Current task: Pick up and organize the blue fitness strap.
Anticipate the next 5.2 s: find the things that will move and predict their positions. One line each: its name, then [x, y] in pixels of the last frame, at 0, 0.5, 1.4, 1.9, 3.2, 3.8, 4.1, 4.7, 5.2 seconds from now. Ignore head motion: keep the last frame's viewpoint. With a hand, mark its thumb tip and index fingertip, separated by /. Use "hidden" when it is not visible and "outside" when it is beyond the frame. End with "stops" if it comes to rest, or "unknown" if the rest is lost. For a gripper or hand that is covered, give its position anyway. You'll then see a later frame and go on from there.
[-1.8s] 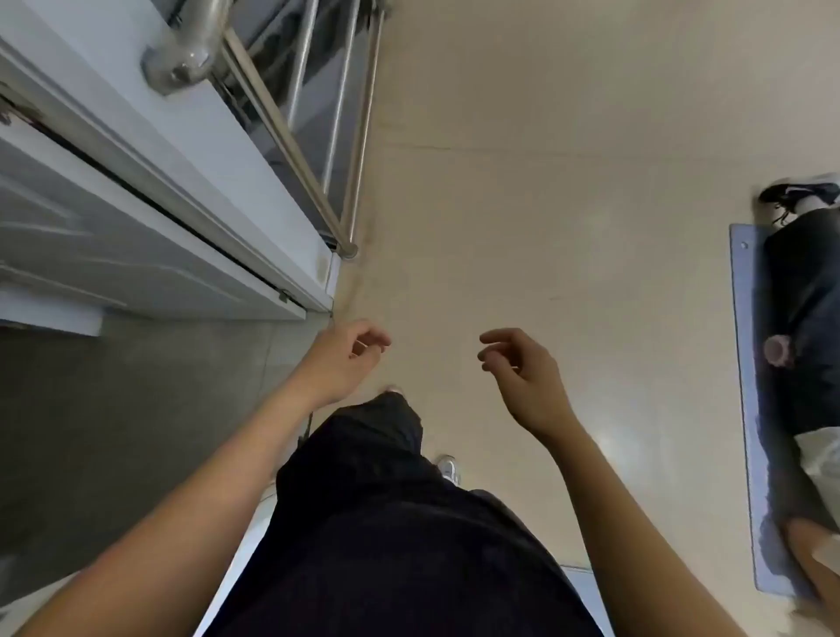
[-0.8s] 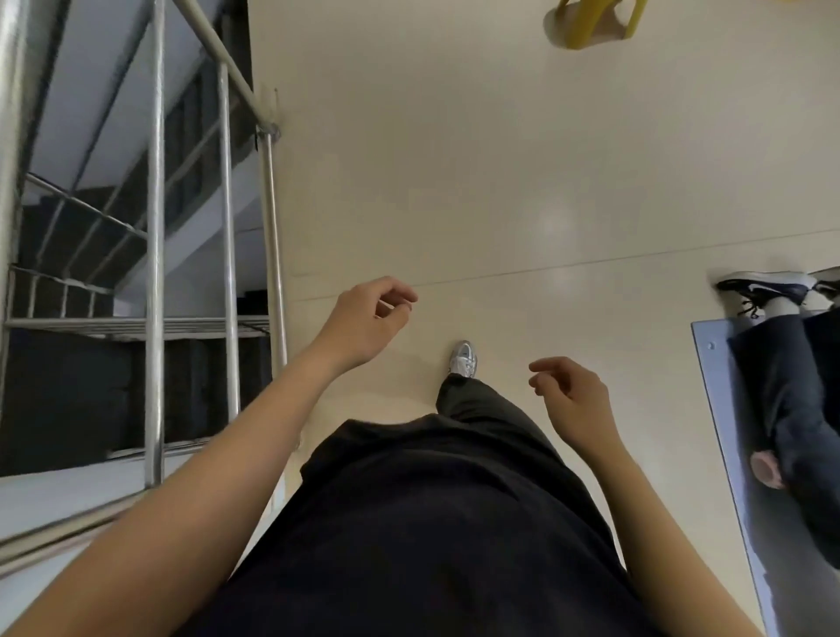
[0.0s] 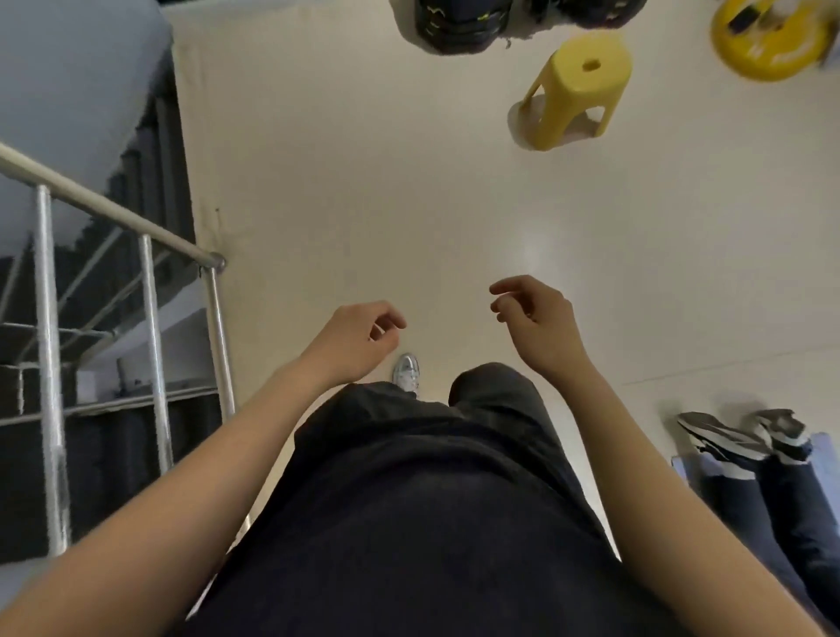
left hand: [394, 331]/[404, 328] [566, 27]/[577, 29] outside outside outside outside outside outside outside
right hand: [508, 301]/[492, 292] [662, 127]/[646, 122] outside outside outside outside outside outside outside

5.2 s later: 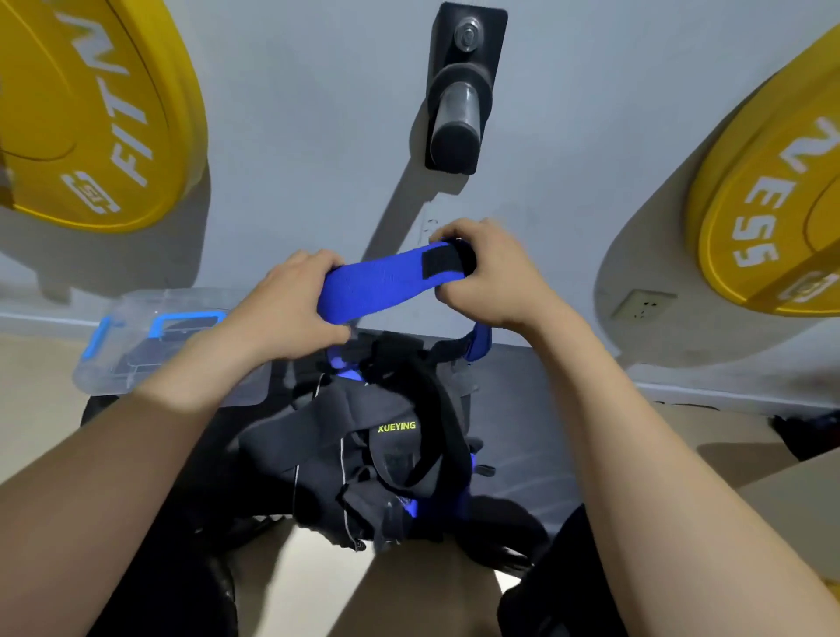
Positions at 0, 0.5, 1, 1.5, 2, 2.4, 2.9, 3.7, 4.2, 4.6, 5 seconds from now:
blue fitness wrist strap: [391, 281] [387, 323] [314, 473] [279, 551] [311, 549] [382, 510] [405, 500] [321, 524] [345, 530] [407, 566] [444, 565]
blue fitness wrist strap: [440, 503] [440, 503] [440, 503] [440, 503] [440, 503] [440, 503] [440, 503] [440, 503] [440, 503] [537, 488] [520, 485]
bunch of black straps: [367, 440] [367, 440] [367, 440] [384, 429] [396, 426] [483, 415] [497, 436] [490, 432] stops
left hand: [349, 332]/[346, 283] [381, 355]/[390, 316] [342, 444]/[317, 460] [315, 455]/[281, 460] [346, 471]/[341, 447] [448, 445]/[449, 408] [456, 458]/[420, 454] [317, 485]/[313, 481] [448, 479]/[396, 473] [491, 498]/[506, 470] [505, 483]/[553, 438]
right hand: [457, 281]/[436, 249] [406, 353]/[431, 313] [407, 495]/[411, 445] [420, 455]/[434, 408] [430, 448]/[441, 394] [508, 418]/[543, 396] [563, 449]/[569, 439] [418, 535]/[432, 542] [571, 530]/[574, 537] [541, 516]/[571, 454] [548, 520]/[552, 463]

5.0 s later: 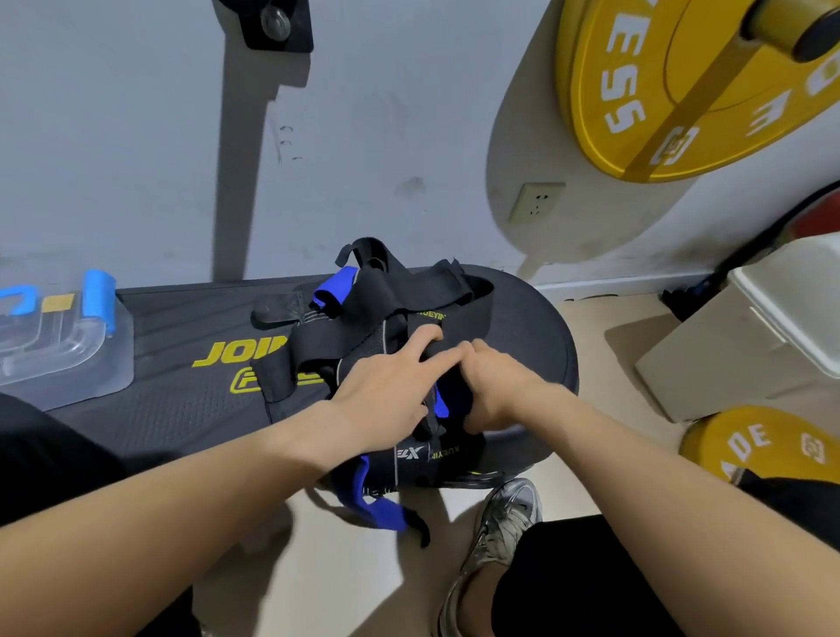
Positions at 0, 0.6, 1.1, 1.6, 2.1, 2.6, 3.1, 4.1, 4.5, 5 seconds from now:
blue fitness wrist strap: [365, 496] [326, 470] [308, 484] [278, 456] [254, 427] [213, 426] [209, 427] [80, 489] [107, 490] [138, 476]
blue fitness wrist strap: [442, 401] [451, 339] [463, 263] [433, 175] [317, 244] [289, 273] [316, 268] [172, 486] [169, 515] [179, 503]
bunch of black straps: [400, 335] [388, 341] [383, 349] [360, 391] [360, 391] [360, 391] [360, 391] [367, 355] [364, 349] [373, 351]
left hand: [419, 399]/[458, 342] [354, 363]/[401, 315] [374, 398]/[388, 337] [367, 343]/[328, 365] [308, 255]/[326, 253] [231, 245]/[270, 262] [238, 260]/[259, 288] [128, 336]/[83, 359] [165, 332]/[122, 354] [202, 321]/[163, 343]
right hand: [470, 425]/[467, 370] [426, 371]/[459, 318] [457, 226]/[434, 221] [487, 72]/[467, 94] [344, 193]/[328, 222] [391, 334]/[367, 295] [370, 225]/[345, 193] [325, 462]/[229, 404] [315, 429]/[249, 395] [320, 334]/[366, 256]

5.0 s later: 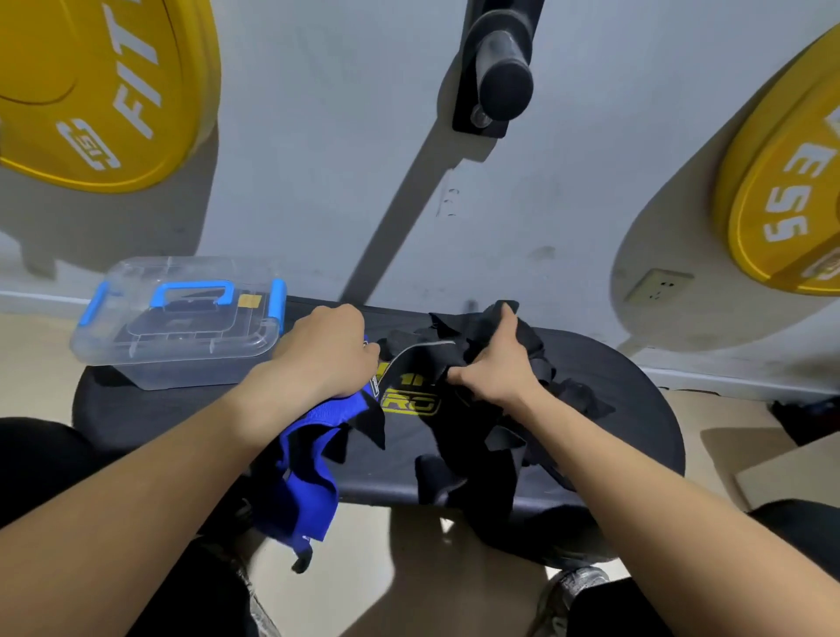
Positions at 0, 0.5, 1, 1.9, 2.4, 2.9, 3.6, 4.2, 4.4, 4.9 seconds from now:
blue fitness wrist strap: [299, 466] [314, 465] [343, 469] [357, 467] [292, 475] [257, 437] [292, 438] [305, 430] [293, 431] [325, 400]
blue fitness wrist strap: [312, 499] [331, 499] [436, 374] [438, 366] [432, 331] [368, 375] [375, 279] [397, 263] [387, 254] [353, 270]
bunch of black straps: [492, 401] [504, 411] [536, 412] [532, 447] stops
left hand: [368, 343]/[341, 356] [386, 345]/[360, 356] [422, 347]/[397, 358] [434, 334]/[434, 345] [411, 341]/[389, 357] [352, 288]/[347, 309] [321, 264]/[303, 310] [363, 305]/[313, 347] [350, 296]/[326, 330] [298, 248]/[325, 275]
right hand: [449, 374]/[500, 311] [487, 359]/[504, 361] [618, 330]/[626, 338] [469, 343]/[461, 409] [458, 292]/[460, 302] [370, 382]/[346, 366] [372, 288]/[372, 247] [438, 239]/[421, 230] [412, 240]/[404, 225] [318, 295]/[333, 260]

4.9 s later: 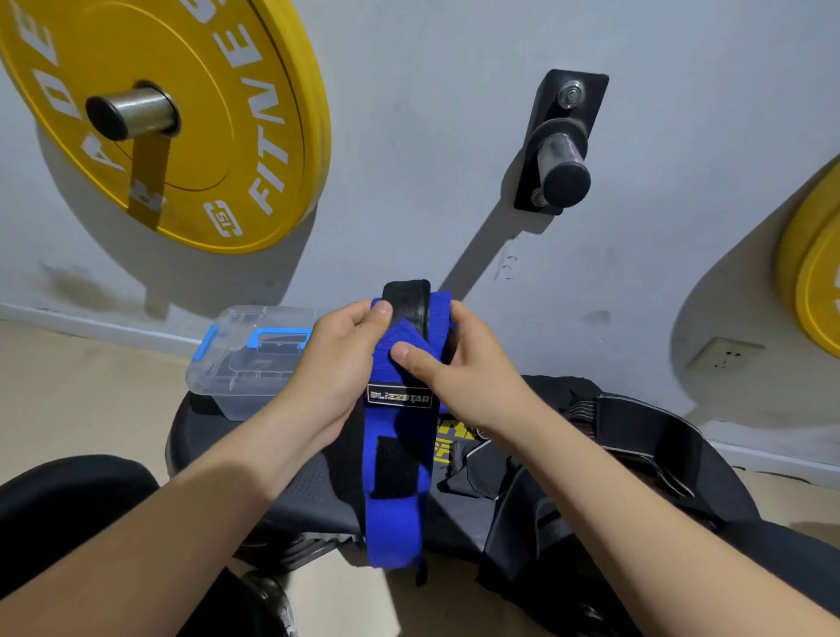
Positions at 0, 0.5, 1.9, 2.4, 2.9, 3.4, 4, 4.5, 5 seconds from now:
blue fitness wrist strap: [398, 440] [408, 466] [424, 480] [427, 411] [425, 354] [408, 323] [417, 291] [423, 282] [419, 281]
blue fitness wrist strap: [434, 328] [425, 320] [404, 417] [379, 411] [386, 477] stops
left hand: [386, 308]/[403, 330] [414, 322]/[423, 326] [394, 395]/[463, 315] [377, 326]/[383, 335] [383, 370]/[365, 384] [402, 306]/[409, 293] [407, 268]/[406, 238] [416, 266]/[427, 238] [419, 260]/[422, 254]
right hand: [399, 348]/[413, 318] [400, 364]/[412, 358] [458, 308]/[432, 351] [450, 317]/[448, 335] [447, 332]/[436, 297] [428, 305]/[410, 286] [425, 300]/[440, 284] [443, 267]/[444, 242] [445, 254]/[442, 256]

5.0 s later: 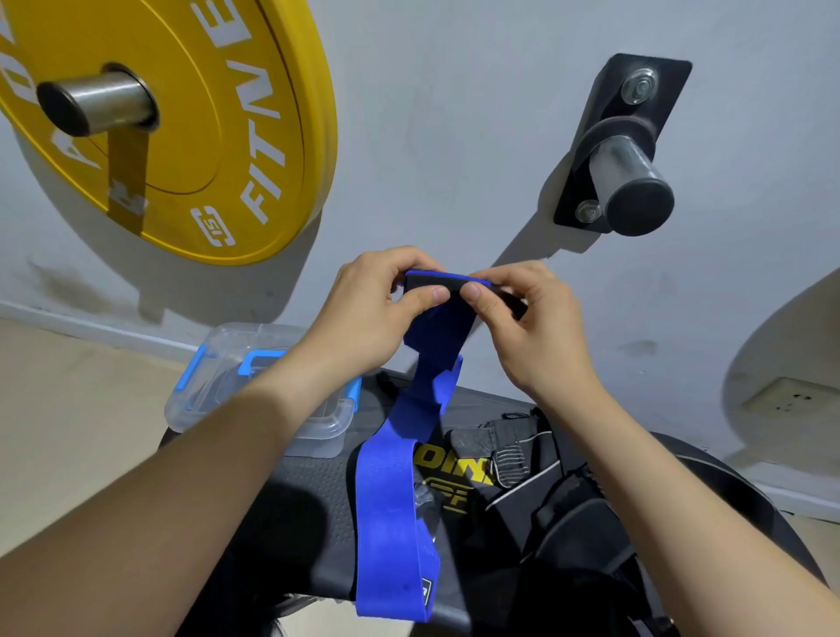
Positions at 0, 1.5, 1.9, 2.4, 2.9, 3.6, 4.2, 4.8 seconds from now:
blue fitness wrist strap: [440, 318] [460, 310] [467, 320] [445, 321] [452, 330] [445, 349] [440, 360] [448, 371]
left hand: [440, 291]/[445, 284] [451, 279]/[461, 274] [456, 282]/[474, 278] [431, 273]/[454, 264] [443, 282]/[459, 276] [443, 303]/[458, 284] [446, 304]/[446, 317] [459, 293]/[449, 318]
right hand: [473, 286]/[469, 287] [486, 287]/[489, 282] [496, 295]/[496, 287] [480, 277]/[475, 274] [476, 307]/[487, 287] [469, 310]/[482, 297] [455, 339]/[472, 326] [468, 332]/[468, 317]

